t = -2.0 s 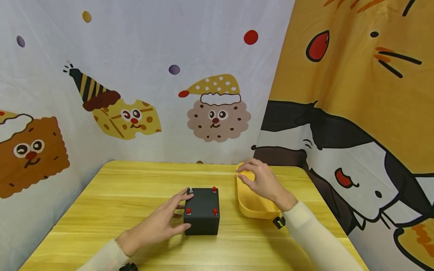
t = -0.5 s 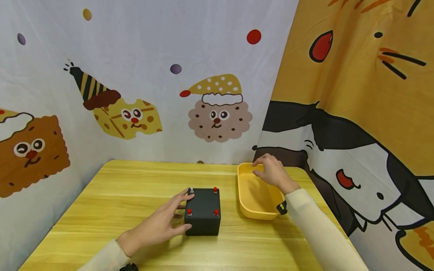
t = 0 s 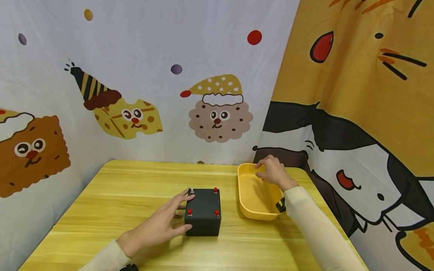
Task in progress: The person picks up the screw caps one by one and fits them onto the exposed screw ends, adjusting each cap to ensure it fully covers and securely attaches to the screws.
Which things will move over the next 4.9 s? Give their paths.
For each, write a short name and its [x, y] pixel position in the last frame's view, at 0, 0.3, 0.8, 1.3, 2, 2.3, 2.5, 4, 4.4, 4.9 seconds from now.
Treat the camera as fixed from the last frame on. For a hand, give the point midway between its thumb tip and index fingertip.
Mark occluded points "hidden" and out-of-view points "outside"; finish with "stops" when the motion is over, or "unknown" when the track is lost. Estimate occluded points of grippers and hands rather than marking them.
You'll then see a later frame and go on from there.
small red screw cap: hidden [263, 179] [263, 179] hidden hidden hidden hidden hidden hidden [251, 169]
right hand: [257, 171] [259, 173] [261, 175] [262, 177] [266, 179] [265, 179] [266, 180] [261, 171] [256, 169] [253, 170]

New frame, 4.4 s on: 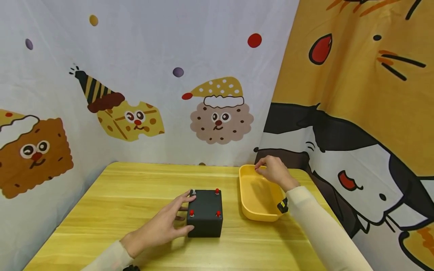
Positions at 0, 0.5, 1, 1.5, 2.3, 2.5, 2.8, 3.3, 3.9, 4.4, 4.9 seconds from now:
small red screw cap: hidden [252, 170] [248, 172] [246, 173] [240, 176] [239, 176] [238, 176] [233, 176] [229, 176] [226, 176] [223, 175]
right hand: [257, 170] [254, 171] [249, 173] [247, 175] [241, 177] [240, 178] [238, 179] [234, 180] [229, 179] [226, 178] [223, 178]

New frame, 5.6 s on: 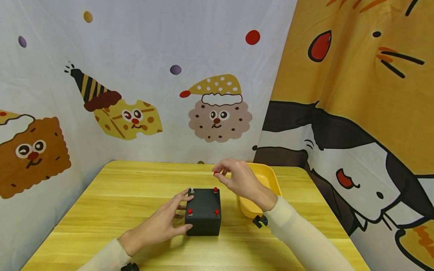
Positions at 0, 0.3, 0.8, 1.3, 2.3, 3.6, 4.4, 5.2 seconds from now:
small red screw cap: [215, 173] [212, 174] [207, 176] [204, 179] [200, 181] [195, 184] [194, 185] [192, 187]
right hand: [215, 175] [212, 176] [206, 177] [203, 180] [199, 182] [194, 186] [192, 188] [191, 189]

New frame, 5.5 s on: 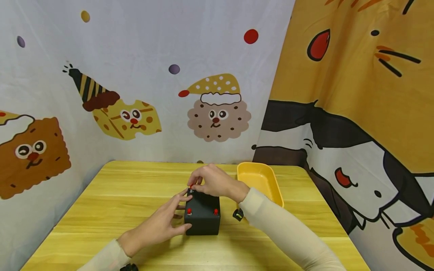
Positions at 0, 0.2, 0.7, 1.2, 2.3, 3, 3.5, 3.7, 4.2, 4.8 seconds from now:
right hand: [190, 189] [190, 189] [191, 189] [190, 190] [190, 191] [190, 189] [190, 187] [191, 185] [198, 186] [207, 187]

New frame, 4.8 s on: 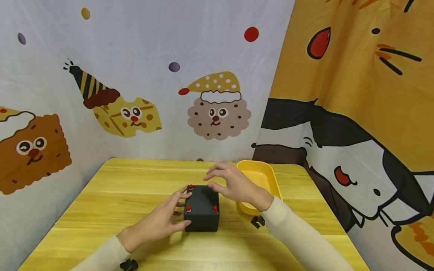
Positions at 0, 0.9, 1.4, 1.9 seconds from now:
right hand: [207, 185] [221, 185] [230, 187] [237, 187]

